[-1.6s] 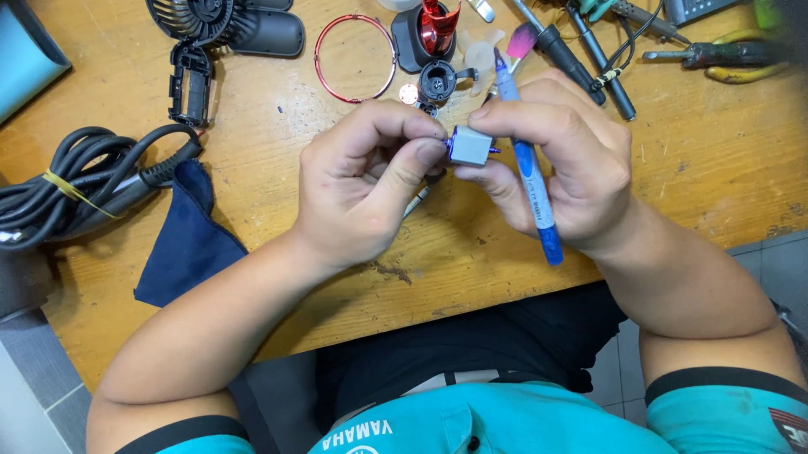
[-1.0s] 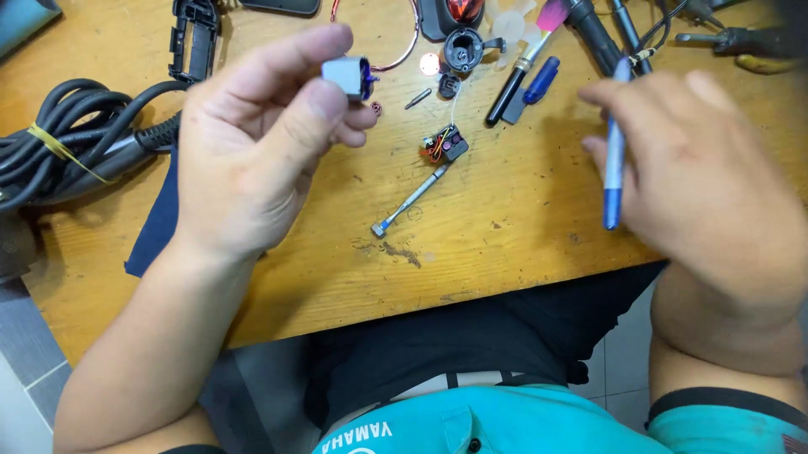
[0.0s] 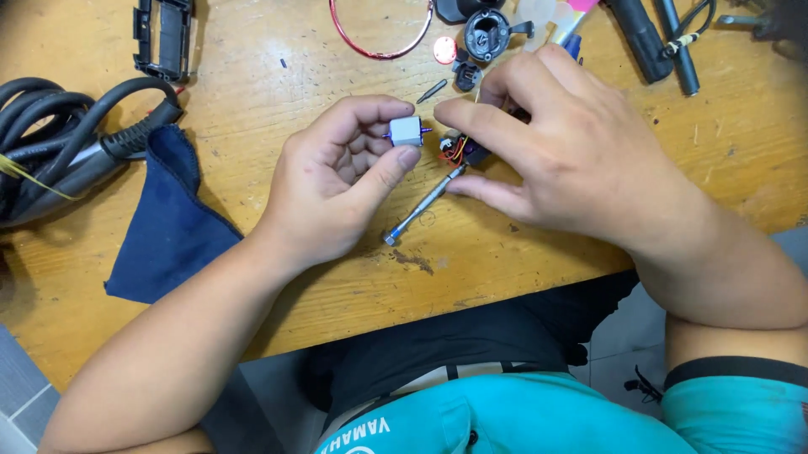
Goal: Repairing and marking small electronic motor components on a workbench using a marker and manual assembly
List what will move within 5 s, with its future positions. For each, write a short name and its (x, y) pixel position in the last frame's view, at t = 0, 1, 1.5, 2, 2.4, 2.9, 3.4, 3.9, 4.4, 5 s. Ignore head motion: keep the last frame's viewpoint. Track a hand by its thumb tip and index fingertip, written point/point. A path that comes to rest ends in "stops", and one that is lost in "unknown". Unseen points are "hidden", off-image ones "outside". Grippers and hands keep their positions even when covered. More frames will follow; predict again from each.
small silver motor: (405, 131) (408, 136) (411, 135) (414, 137) (415, 142) (411, 139) (414, 146) stops
black motor end cap with wired circuit module: (462, 148) (462, 147) (446, 155) (442, 163) stops
right hand: (444, 182)/(450, 104) (470, 88)/(469, 76) (455, 120)/(463, 108) (441, 146)/(435, 109) (440, 152)/(436, 110) (448, 150)/(435, 106) (447, 153)/(433, 112) (439, 157)/(430, 115) stops

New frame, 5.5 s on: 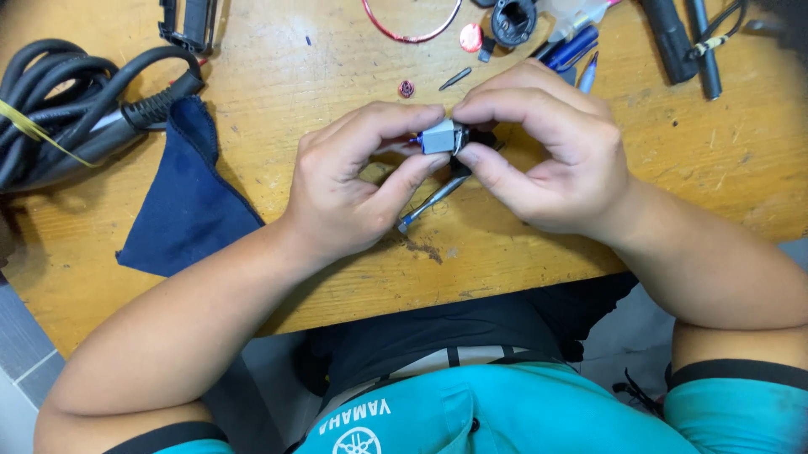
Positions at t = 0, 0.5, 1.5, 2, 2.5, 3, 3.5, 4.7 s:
small silver motor: (438, 137) (437, 147) (443, 150) (440, 156) (432, 163) (434, 163) (440, 157) (430, 165)
black motor end cap with wired circuit module: (462, 149) (459, 150) (459, 151) (458, 156) (452, 157) (457, 168) (458, 158) (455, 147)
left hand: (442, 158)/(438, 116) (443, 166)/(432, 132) (445, 168)/(447, 145) (442, 173)/(441, 144) (440, 182)/(434, 146) (442, 191)/(434, 146) (446, 186)/(432, 142) (438, 193)/(425, 150)
right hand: (458, 148)/(460, 109) (459, 160)/(460, 117) (458, 152)/(455, 126) (460, 160)/(453, 126) (443, 181)/(447, 146) (449, 179)/(452, 140) (456, 161)/(454, 127) (444, 172)/(461, 131)

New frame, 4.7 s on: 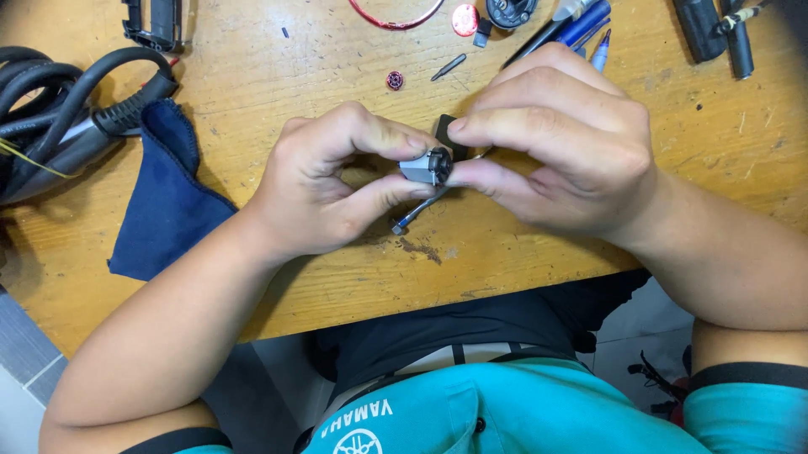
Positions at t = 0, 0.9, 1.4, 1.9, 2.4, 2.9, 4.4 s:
small silver motor: (419, 168) (413, 135) (410, 146) (404, 140) (401, 136) (390, 123) (385, 108)
black motor end cap with wired circuit module: (446, 149) (444, 137) (442, 146) (439, 141) (436, 139) (427, 131) (422, 124)
left hand: (430, 197)/(414, 152) (423, 161)/(408, 113) (420, 170)/(404, 120) (416, 170)/(394, 118) (414, 165)/(389, 110) (406, 153)/(379, 97) (402, 138)/(375, 84)
right hand: (434, 176)/(451, 132) (445, 139)/(450, 107) (418, 185)/(422, 91) (428, 163)/(431, 106) (426, 150)/(468, 132) (435, 138)/(458, 137) (437, 114)/(447, 122)

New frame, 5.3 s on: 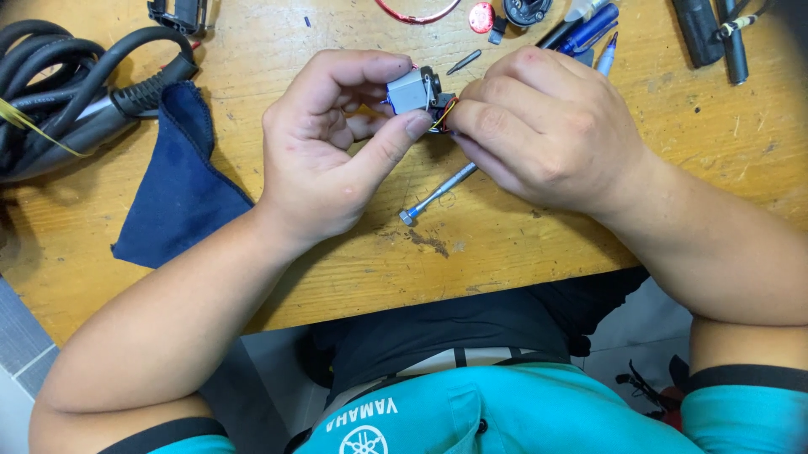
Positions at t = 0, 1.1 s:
right hand: (449, 113)/(456, 109) (428, 150)/(455, 124)

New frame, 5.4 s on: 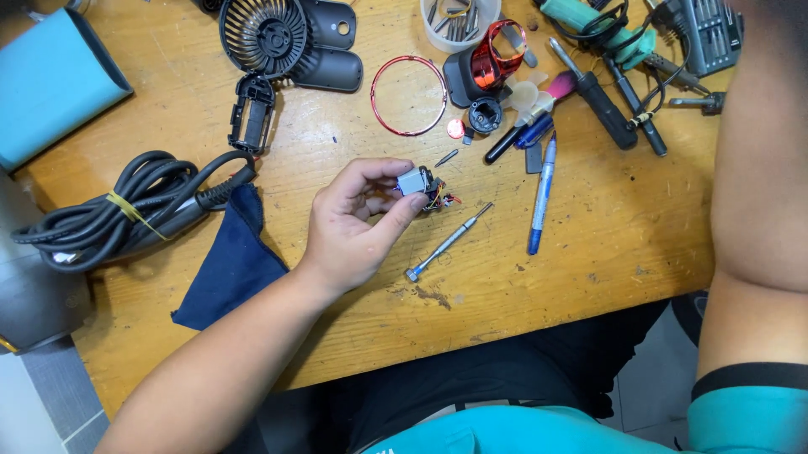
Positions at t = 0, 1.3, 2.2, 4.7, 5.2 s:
small silver motor: (412, 182) (414, 186) (419, 184) (444, 196) (443, 197)

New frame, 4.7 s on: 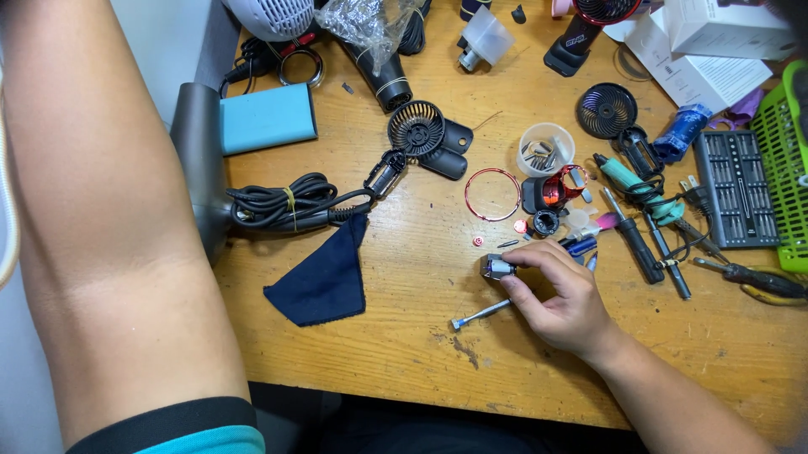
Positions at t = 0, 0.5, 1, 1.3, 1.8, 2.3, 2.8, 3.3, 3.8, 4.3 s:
small silver motor: (499, 266) (499, 265) (497, 277) (498, 280) (501, 278) (495, 272) (498, 278) (501, 284) (499, 264) (460, 291)
black motor end cap with wired circuit module: hidden hidden (505, 250) (502, 246) (501, 245) (510, 250) (507, 248) (514, 268) stops
right hand: (506, 275)/(500, 257) (505, 273)/(504, 252) (503, 290)/(509, 269) (505, 296)/(509, 271) (510, 292)/(513, 272) (524, 281)/(525, 263) (519, 281)/(523, 273) (518, 286)/(522, 282) (532, 280)/(541, 266) (543, 282)/(539, 271)

